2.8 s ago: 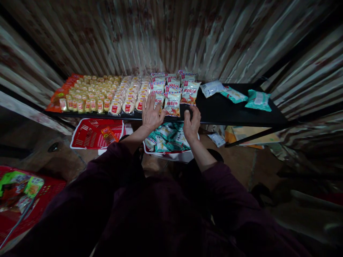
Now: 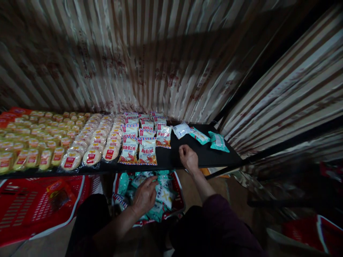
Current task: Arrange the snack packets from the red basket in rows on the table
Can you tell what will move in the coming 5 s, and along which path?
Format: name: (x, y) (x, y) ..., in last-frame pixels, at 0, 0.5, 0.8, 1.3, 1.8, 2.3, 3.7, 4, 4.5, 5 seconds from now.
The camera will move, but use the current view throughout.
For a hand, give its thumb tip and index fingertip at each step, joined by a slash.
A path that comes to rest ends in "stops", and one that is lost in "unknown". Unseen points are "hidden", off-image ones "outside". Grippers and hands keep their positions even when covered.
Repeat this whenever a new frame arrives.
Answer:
white and orange snack packet with striped edges: (181, 131) (181, 128) (181, 128) (179, 144) (176, 165) (161, 187) (152, 205) (149, 208) (153, 197) (153, 194)
left hand: (151, 188)/(159, 185) (156, 190)/(165, 186) (156, 190)/(165, 186) (161, 191)/(169, 189) (156, 176)/(154, 167) (152, 187)/(152, 182) (144, 187)/(146, 183) (142, 192)/(144, 187) (143, 178)/(142, 173) (154, 197)/(149, 186)
right hand: (181, 149)/(179, 148) (177, 138)/(177, 135) (180, 136)/(178, 135) unknown

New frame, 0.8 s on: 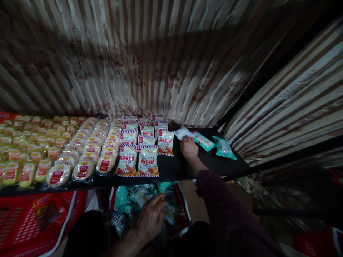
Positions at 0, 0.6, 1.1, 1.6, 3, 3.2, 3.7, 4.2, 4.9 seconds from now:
white and orange snack packet with striped edges: (183, 133) (182, 153) (181, 179) (163, 206) (153, 230) (151, 235) (154, 221) (155, 217) (163, 242)
left hand: (158, 209)/(169, 204) (164, 212)/(173, 209) (158, 194)/(155, 181) (153, 206)/(152, 199) (144, 206)/(146, 200) (141, 211)/(144, 205) (143, 197)/(141, 189) (156, 220)/(150, 205) (162, 248)/(159, 227)

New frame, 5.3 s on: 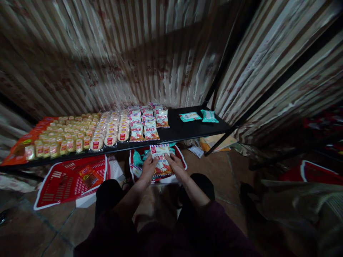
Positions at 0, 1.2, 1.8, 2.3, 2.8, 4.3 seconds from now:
white and orange snack packet with striped edges: (161, 160) (153, 167) (153, 167) (152, 167) (152, 167) (154, 156)
left hand: (159, 156)/(159, 157) (151, 162)/(150, 167) (151, 162)/(149, 168) (150, 162)/(149, 168) (150, 164)/(149, 169) (153, 152)/(152, 155)
right hand: (166, 154)/(163, 154) (172, 165)/(172, 167) (168, 151)/(170, 145) (164, 153)/(167, 149) (164, 153)/(167, 149) (164, 152)/(163, 148)

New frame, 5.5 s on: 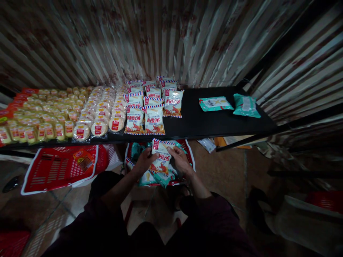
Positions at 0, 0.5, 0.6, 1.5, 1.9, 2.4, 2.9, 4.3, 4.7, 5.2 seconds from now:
white and orange snack packet with striped edges: (162, 156) (164, 156) (164, 156) (166, 155) (166, 155) (165, 156) (163, 156) (165, 143) stops
left hand: (161, 155)/(159, 152) (165, 155)/(161, 154) (163, 155)/(161, 152) (164, 158)/(162, 158) (164, 158)/(161, 158) (163, 159)/(161, 161) (161, 159)/(158, 159) (163, 148)/(160, 147) (160, 151)/(158, 150) (174, 155)/(165, 143)
right hand: (168, 148)/(166, 150) (169, 151)/(165, 148) (167, 154)/(164, 148) (168, 154)/(164, 149) (167, 153)/(164, 149) (166, 154)/(163, 151) (164, 155)/(160, 150) (172, 157)/(168, 145) (171, 153)/(168, 142) (169, 155)/(168, 138)

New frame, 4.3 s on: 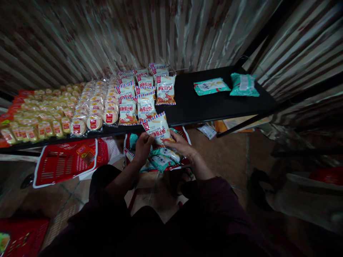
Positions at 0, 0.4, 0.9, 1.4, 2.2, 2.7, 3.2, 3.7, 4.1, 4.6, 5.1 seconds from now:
white and orange snack packet with striped edges: (158, 131) (159, 127) (158, 129) (153, 135) (159, 130) (169, 125) (177, 120) (174, 121) (174, 118) (176, 102) (173, 96)
left hand: (156, 135)/(154, 135) (154, 138)/(152, 138) (166, 140)/(158, 129) (159, 142)/(155, 138) (158, 136)/(156, 132) (167, 132)/(164, 122) (170, 134)/(171, 121) (168, 127)/(163, 119) (170, 123)/(166, 119) (170, 112)/(163, 100) (174, 115)/(169, 101)
right hand: (165, 143)/(162, 132) (164, 139)/(162, 130) (162, 141)/(162, 125) (166, 139)/(163, 131) (171, 133)/(171, 128) (180, 132)/(177, 123) (179, 133)/(177, 125) (178, 132)/(174, 125) (177, 126)/(175, 121) (179, 107)/(177, 106) (177, 99)/(176, 99)

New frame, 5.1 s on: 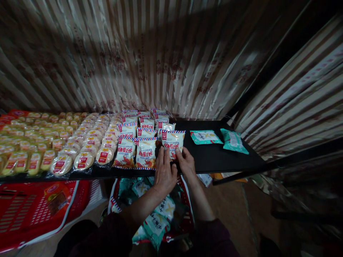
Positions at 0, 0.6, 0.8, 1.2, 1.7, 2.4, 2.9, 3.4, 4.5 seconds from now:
white and orange snack packet with striped edges: (173, 144) (168, 141) (167, 141) (167, 141) (166, 140) (168, 143) (169, 144) (169, 145) (166, 148)
left hand: (174, 166)/(168, 149) (173, 166)/(168, 149) (173, 166)/(168, 149) (171, 168)/(168, 150) (170, 168)/(168, 150) (171, 165)/(167, 145) (169, 164)/(173, 147) (170, 163)/(174, 147) (146, 172)/(146, 156)
right hand: (177, 149)/(175, 147) (174, 146)/(173, 141) (173, 146)/(173, 139) (172, 143)/(176, 138) (171, 143)/(172, 138) (175, 126)/(174, 124) (172, 123)/(171, 122) (175, 122)/(171, 121) (156, 160)/(154, 149)

